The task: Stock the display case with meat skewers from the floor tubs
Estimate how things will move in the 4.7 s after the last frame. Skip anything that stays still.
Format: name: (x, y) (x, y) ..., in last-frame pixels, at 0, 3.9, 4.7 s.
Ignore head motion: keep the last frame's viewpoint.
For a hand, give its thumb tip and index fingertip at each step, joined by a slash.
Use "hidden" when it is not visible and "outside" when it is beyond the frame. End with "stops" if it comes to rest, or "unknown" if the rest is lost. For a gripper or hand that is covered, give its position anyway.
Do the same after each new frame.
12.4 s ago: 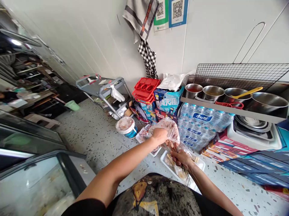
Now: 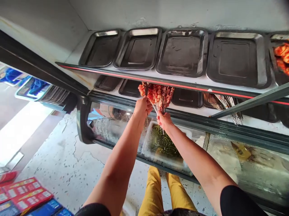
left hand: (146, 96)/(146, 99) (169, 120)/(162, 124) (172, 146)/(173, 152)
right hand: (156, 109)/(159, 114) (275, 130)/(272, 126) (168, 136)/(169, 142)

